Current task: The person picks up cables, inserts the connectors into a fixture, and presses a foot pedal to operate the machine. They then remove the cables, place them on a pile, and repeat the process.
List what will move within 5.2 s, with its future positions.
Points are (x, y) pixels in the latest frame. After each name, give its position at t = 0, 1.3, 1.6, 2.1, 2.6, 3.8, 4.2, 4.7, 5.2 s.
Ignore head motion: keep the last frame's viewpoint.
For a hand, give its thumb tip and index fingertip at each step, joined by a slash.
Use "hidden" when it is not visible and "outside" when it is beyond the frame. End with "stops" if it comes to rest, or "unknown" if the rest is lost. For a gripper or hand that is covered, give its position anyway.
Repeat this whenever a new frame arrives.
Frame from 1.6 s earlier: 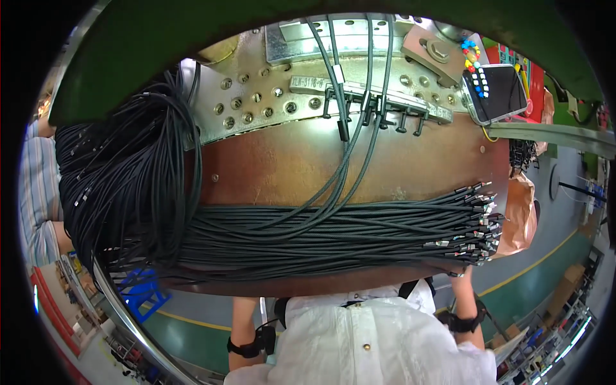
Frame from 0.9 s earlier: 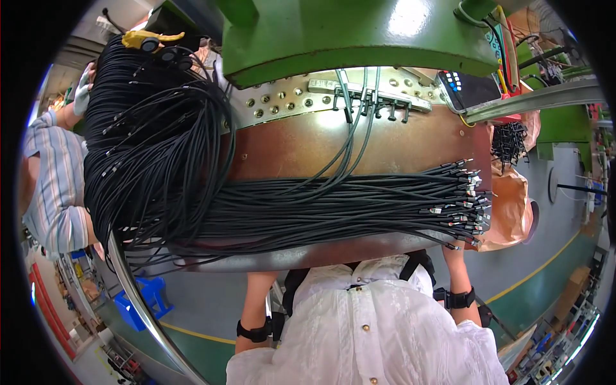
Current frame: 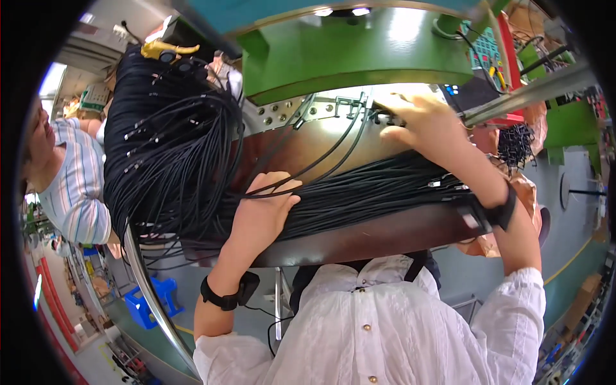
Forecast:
metal fixture bar: (358, 103) (358, 103) (358, 103) (363, 134) (363, 166) (358, 171) (352, 167) (387, 159) (373, 166)
bunch of four black cables: hidden (371, 198) (363, 197) (353, 184) (313, 205) (364, 221) (355, 199) (385, 194) (383, 205)
large bundle of black cables: (342, 197) (302, 210) stops
left hand: (293, 205)/(292, 176) (379, 207)/(388, 209) (365, 204)/(372, 208) (356, 191)/(373, 205) (329, 204)/(351, 209) (342, 207)/(364, 219) (335, 190)/(358, 201) (327, 178)/(357, 178) (339, 182)/(357, 198)
right hand: (403, 147)/(403, 124) (370, 171)/(353, 187) (353, 179)/(343, 194) (393, 134)/(396, 118) (389, 165)/(385, 155) (380, 168)/(377, 161) (384, 166)/(376, 158) (414, 152)/(413, 147) (404, 165)/(401, 159)

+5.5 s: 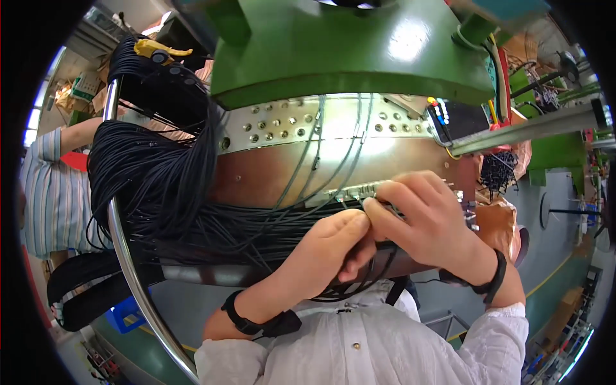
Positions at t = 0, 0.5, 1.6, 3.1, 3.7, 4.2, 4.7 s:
metal fixture bar: (358, 193) (362, 191) (383, 185) (356, 184) hidden hidden hidden
metal fixture bar: hidden hidden (348, 85) (348, 142) stops
bunch of four black cables: (377, 255) (372, 229) (379, 225) (372, 232) (323, 151) (344, 151) (343, 151)
left hand: (354, 219)/(366, 237) (362, 253)/(368, 240) (352, 108)/(360, 119) (347, 213)/(354, 206) (335, 67)/(355, 87) (318, 78)/(332, 60) (325, 80)/(323, 60)
right hand: (400, 191)/(396, 183) (401, 193)/(409, 190) (376, 95)/(371, 84) (383, 180)/(374, 164) (377, 77)/(366, 62) (370, 78)/(365, 59) (366, 79)/(378, 60)

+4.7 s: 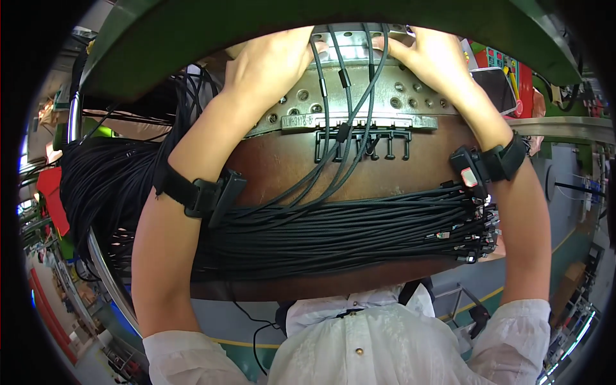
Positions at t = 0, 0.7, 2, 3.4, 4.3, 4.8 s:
metal fixture bar: (359, 122) (359, 122) (359, 122) (359, 122) (349, 215) (342, 203)
bunch of four black cables: (348, 130) (342, 149) stops
bunch of four black cables: hidden hidden hidden (376, 235) (356, 255) (313, 237)
large bundle of black cables: (332, 236) (332, 236) (293, 246) (272, 251) stops
left hand: (321, 43)/(317, 18) (281, 292)/(275, 275) (360, 230)/(338, 183) (378, 246)/(389, 237) (347, 254)/(360, 253) (306, 253)/(332, 256)
right hand: (376, 41)/(389, 19) (505, 230)/(513, 215) (414, 131)/(402, 107) (393, 226)/(351, 219) (397, 209)/(385, 201) (360, 198)/(354, 195)

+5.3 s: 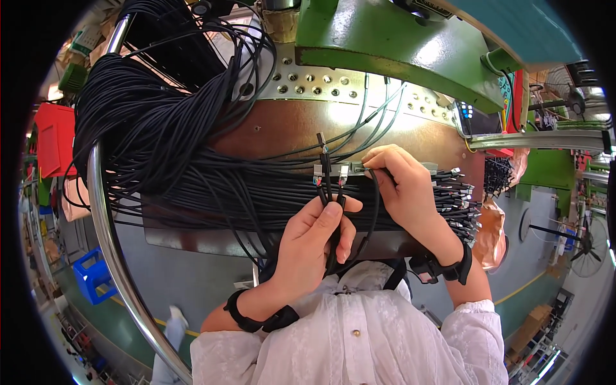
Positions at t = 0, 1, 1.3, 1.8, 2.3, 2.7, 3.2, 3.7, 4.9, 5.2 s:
metal fixture bar: (364, 169) (372, 168) (375, 167) (366, 168) (371, 166) (371, 166) (375, 169) stops
bunch of four black cables: (331, 194) (356, 193) (359, 190) (358, 191) (352, 186) (354, 176) (388, 184) (396, 198) stops
left hand: (333, 202)/(357, 205) (349, 201)/(370, 210) (355, 204)/(367, 218) (363, 209)/(375, 221) (354, 203)/(367, 215) (356, 198)/(368, 211) (377, 202)/(387, 214) (379, 205)/(387, 211) (361, 180)/(379, 201) (366, 179)/(384, 203)
right hand: (376, 172)/(373, 166) (391, 194)/(386, 177) (387, 194)/(387, 182) (393, 197)/(390, 188) (391, 178)/(388, 167) (390, 192)/(385, 177) (392, 182)/(399, 177) (391, 194)/(383, 185) (411, 179)/(407, 172) (409, 180)/(407, 172)

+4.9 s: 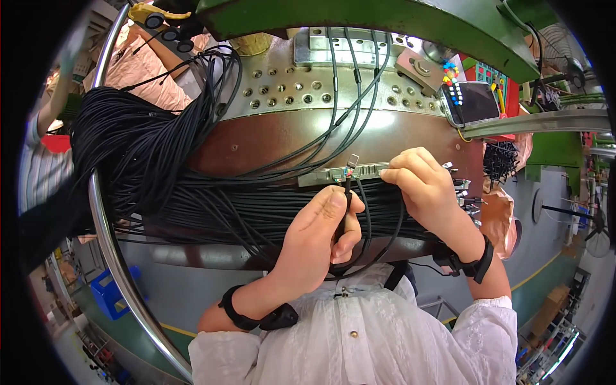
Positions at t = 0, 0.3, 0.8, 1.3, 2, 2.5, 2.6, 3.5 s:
bunch of four black cables: (345, 125) (345, 125) (345, 125) (345, 125) (346, 118) (352, 113) (364, 111) (219, 238)
bunch of four black cables: (361, 214) (364, 211) (373, 192) (392, 200) (373, 208) (377, 208) (377, 208) (365, 221)
left hand: (335, 189)/(358, 209) (340, 188)/(364, 209) (368, 206)/(372, 221) (378, 215)/(376, 200) (363, 74)/(377, 97) (371, 67)/(384, 86) (385, 62)/(397, 79) (246, 153)/(263, 170)
right hand: (398, 179)/(390, 172) (396, 179)/(390, 173) (409, 169)/(407, 158) (403, 174)/(403, 167) (408, 181)/(404, 173) (402, 38)/(404, 41) (402, 30)/(407, 27) (371, 180)/(365, 163)

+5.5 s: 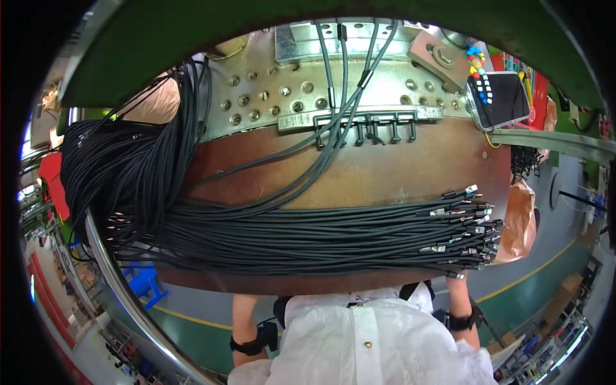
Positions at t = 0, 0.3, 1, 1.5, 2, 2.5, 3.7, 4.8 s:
metal fixture bar: (360, 116) (360, 116) (360, 116) (360, 116) (360, 116) (360, 116) (363, 190) (362, 187)
bunch of four black cables: hidden hidden hidden hidden (355, 194) (487, 232) (365, 243) (356, 242)
large bundle of black cables: (327, 239) (327, 239) (327, 239) (327, 193) (325, 186) stops
left hand: (267, 279)/(257, 264) (264, 271)/(256, 254) (379, 327)/(402, 274) (284, 227)/(279, 189) (263, 204)/(263, 189) (475, 253)/(463, 257) (353, 245)/(375, 253) (311, 226)/(334, 242)
right hand: (464, 251)/(462, 234) (449, 248)/(453, 234) (439, 234)/(430, 217) (490, 177)/(494, 161) (440, 274)/(436, 266) (491, 256)/(486, 233) (395, 204)/(391, 203) (382, 184)/(378, 180)

